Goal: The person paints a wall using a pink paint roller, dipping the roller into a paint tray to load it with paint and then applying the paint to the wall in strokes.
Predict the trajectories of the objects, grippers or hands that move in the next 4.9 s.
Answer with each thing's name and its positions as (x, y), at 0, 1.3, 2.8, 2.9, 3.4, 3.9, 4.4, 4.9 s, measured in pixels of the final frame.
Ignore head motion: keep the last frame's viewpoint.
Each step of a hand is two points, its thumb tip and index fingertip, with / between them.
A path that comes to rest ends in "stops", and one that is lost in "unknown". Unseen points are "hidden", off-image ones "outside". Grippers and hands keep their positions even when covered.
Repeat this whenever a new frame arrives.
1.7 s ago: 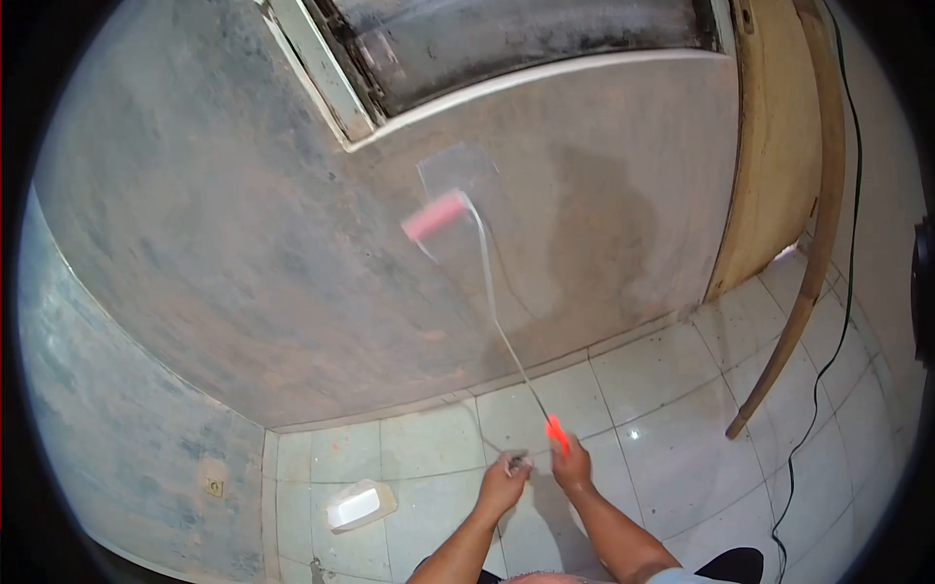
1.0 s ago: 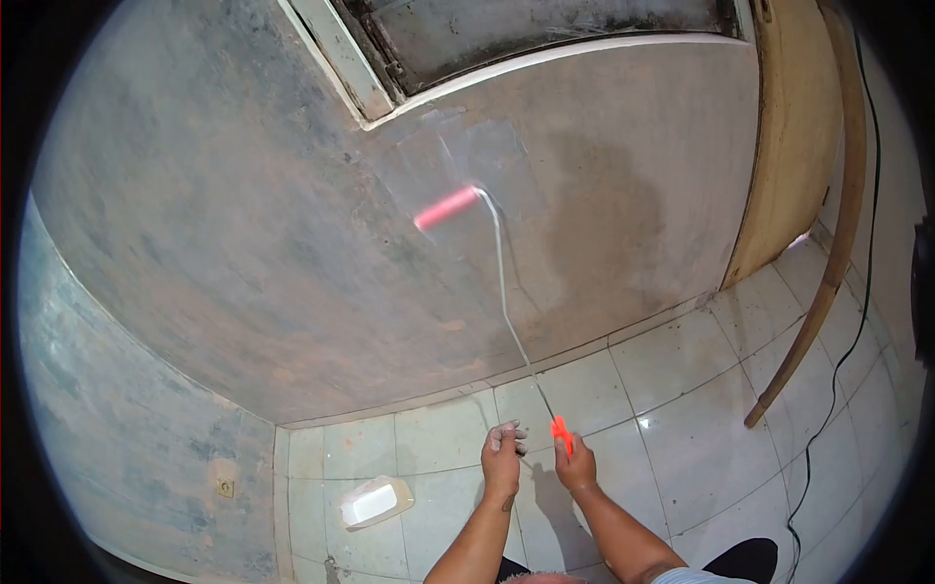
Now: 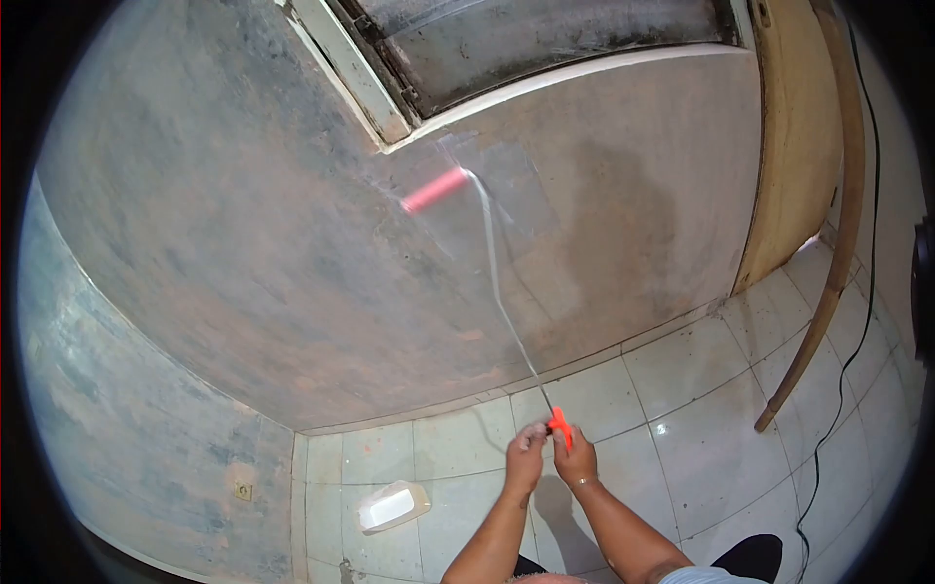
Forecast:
pink paint roller with orange handle: (498, 301) (443, 311) (481, 321) (530, 369) (506, 363) (510, 374) (510, 379) (518, 377)
left hand: (539, 427)/(544, 418) (508, 429)/(518, 424) (523, 434)/(511, 421) (519, 434)/(508, 424) (483, 434)/(486, 424) (483, 437)/(485, 427) (510, 430)/(512, 422) (549, 440)/(549, 439)
right hand: (552, 430)/(558, 433) (536, 430)/(542, 429) (543, 443)/(547, 443) (558, 471)/(560, 469) (549, 464)/(555, 463) (556, 467)/(561, 467) (568, 476)/(573, 477) (573, 491)/(578, 495)

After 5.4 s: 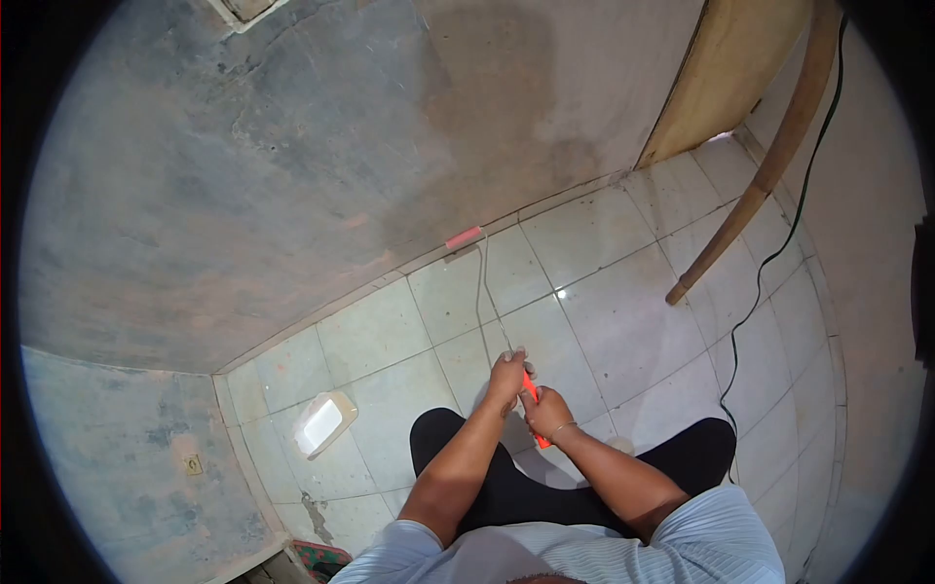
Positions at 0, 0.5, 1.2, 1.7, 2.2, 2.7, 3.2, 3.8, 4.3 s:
pink paint roller with orange handle: (495, 311) (468, 310) (437, 323) (458, 316) (477, 303) (496, 300) (514, 298) (520, 308) (500, 249)
left hand: (521, 351)/(525, 357) (507, 356)/(503, 338) (468, 342)/(478, 347) (488, 349)/(497, 347) (516, 348)/(526, 346) (532, 339)/(539, 343) (560, 362)/(562, 359) (583, 417)/(570, 359) (571, 395)/(549, 338)
right hand: (523, 392)/(530, 409) (496, 390)/(501, 409) (449, 372)/(452, 379) (475, 386)/(477, 396) (510, 403)/(514, 417) (524, 393)/(527, 411) (550, 424)/(550, 434) (572, 486)/(572, 477) (563, 414)/(560, 419)

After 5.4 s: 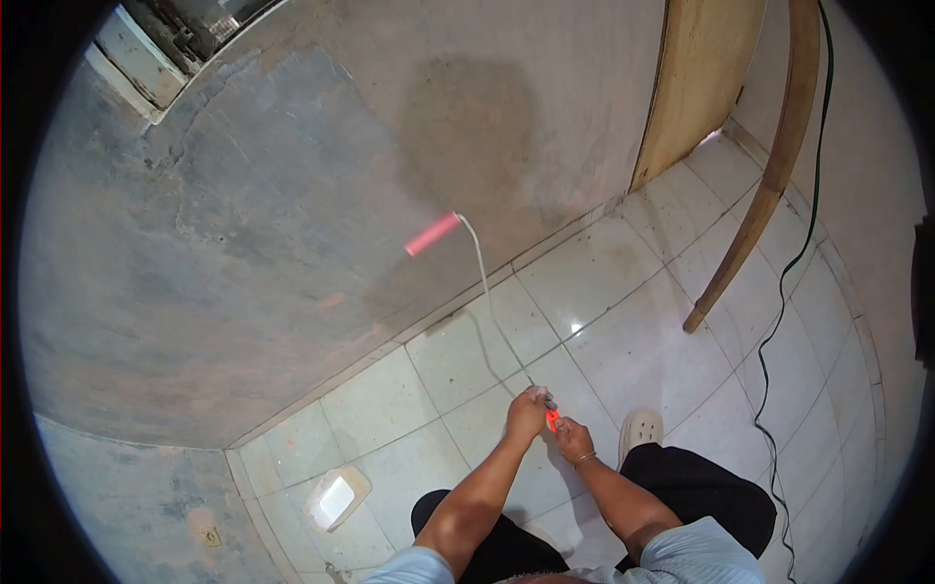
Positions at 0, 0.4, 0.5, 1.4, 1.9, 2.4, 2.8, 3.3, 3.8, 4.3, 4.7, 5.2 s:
pink paint roller with orange handle: (494, 321) (449, 260) (485, 305) (370, 201) (419, 307) (453, 356) (481, 377) (450, 393) (419, 419) (422, 407) (329, 473) (301, 298)
left hand: (539, 384)/(544, 395) (508, 351)/(519, 359) (531, 382)/(537, 388) (457, 328)/(471, 338) (487, 387)/(494, 391) (500, 420)/(509, 423) (520, 430)/(526, 437) (489, 433)/(503, 444) (464, 473)/(489, 487) (447, 409)/(463, 420) (375, 489)/(408, 500) (385, 437)/(414, 441)
right hand: (554, 417)/(554, 425) (529, 388)/(529, 395) (544, 412)/(544, 416) (483, 370)/(486, 375) (513, 417)/(518, 419) (518, 449)/(523, 455) (531, 464)/(540, 476) (498, 493)/(513, 518) (488, 558)/(511, 574) (446, 464)/(456, 483) outside (443, 497)/(460, 502)

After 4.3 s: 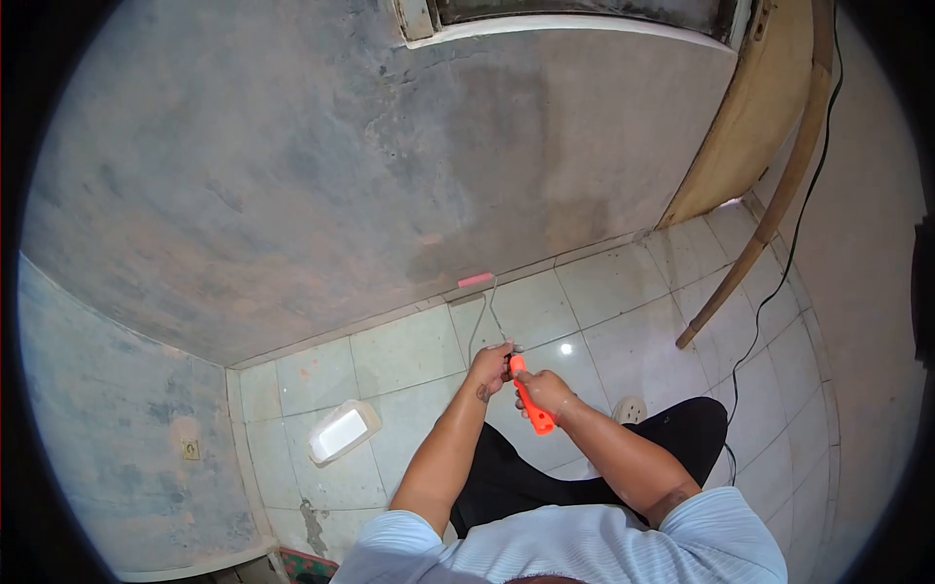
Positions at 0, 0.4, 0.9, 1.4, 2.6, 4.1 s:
pink paint roller with orange handle: (500, 328) (500, 314) (480, 212) (416, 171) (570, 333) (540, 312)
left hand: (512, 338)/(520, 350) (515, 340)/(531, 354) (521, 311)/(532, 322) (473, 277)/(486, 289) (584, 364)/(585, 379) (558, 339)/(564, 355)
right hand: (516, 370)/(517, 389) (535, 436)/(541, 451) (532, 376)/(533, 390) (487, 336)/(493, 337) (583, 408)/(588, 431) (571, 396)/(573, 420)

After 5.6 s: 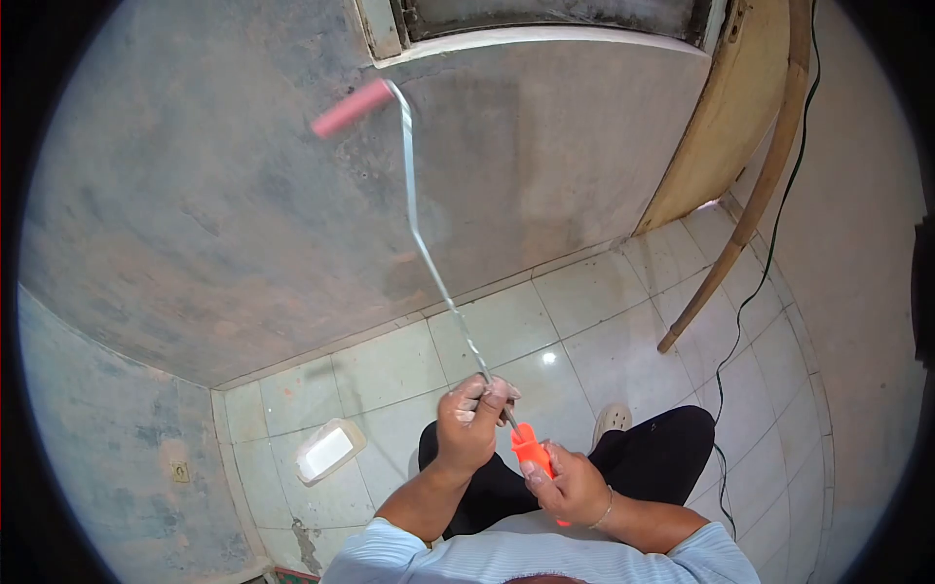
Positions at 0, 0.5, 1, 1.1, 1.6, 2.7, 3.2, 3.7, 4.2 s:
pink paint roller with orange handle: (440, 285) (485, 323) (560, 344) (570, 342) (574, 302) (546, 341) (554, 327) (549, 320) (558, 313)
left hand: (503, 381)/(513, 396) (518, 382)/(520, 393) (583, 380)/(572, 394) (585, 364)/(577, 379) (593, 333)/(598, 355) (560, 359)/(560, 374) (563, 334)/(566, 347) (555, 325)/(558, 336) (573, 332)/(576, 341)
right hand: (526, 467)/(533, 466) (526, 432)/(534, 436) (586, 428)/(591, 440) (588, 409)/(588, 423) (628, 421)/(619, 433) (573, 397)/(571, 415) (581, 366)/(583, 387) (574, 349)/(578, 367) (599, 372)/(604, 393)

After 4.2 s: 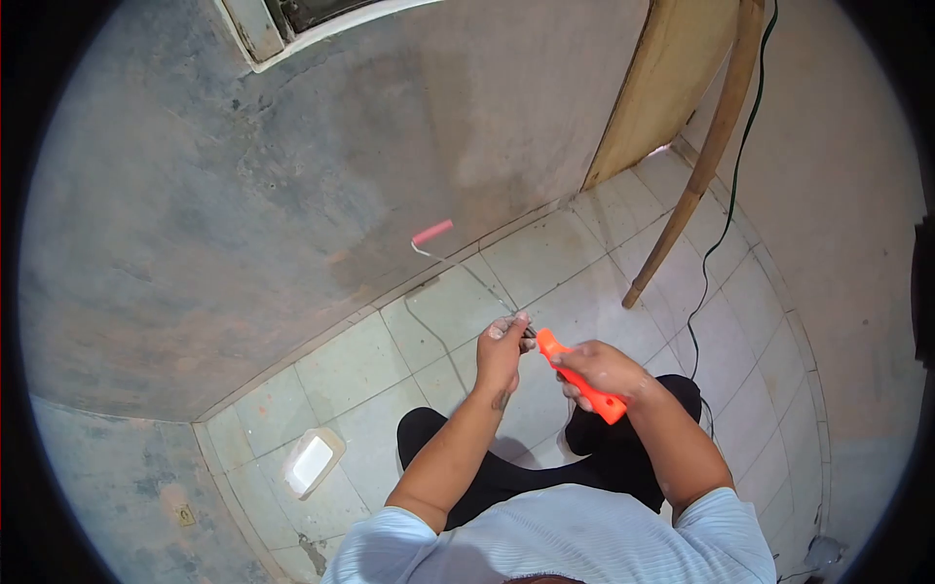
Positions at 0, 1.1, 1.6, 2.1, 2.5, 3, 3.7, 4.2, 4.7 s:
pink paint roller with orange handle: (500, 298) (330, 378) (313, 463) (338, 418) (410, 373) (465, 357) (513, 343) (496, 349) (485, 360)
white plastic paint tray: (313, 463) (313, 463) (313, 463) (309, 464) (340, 416) (402, 380) (464, 342) (460, 338) (456, 342)
left hand: (521, 314)/(526, 322) (449, 417)/(454, 416) (340, 447)/(349, 443) (331, 455)/(332, 455) (370, 422)/(371, 420) (440, 388)/(441, 391) (500, 358)/(498, 362) (504, 380)/(494, 383) (489, 360)/(488, 360)
right hand: (553, 358)/(561, 380) (516, 449)/(521, 430) (368, 444)/(365, 429) (422, 417)/(421, 399) (517, 397)/(521, 375) (571, 372)/(572, 354) (594, 360)/(597, 346) (572, 376)/(573, 359) (542, 395)/(541, 373)

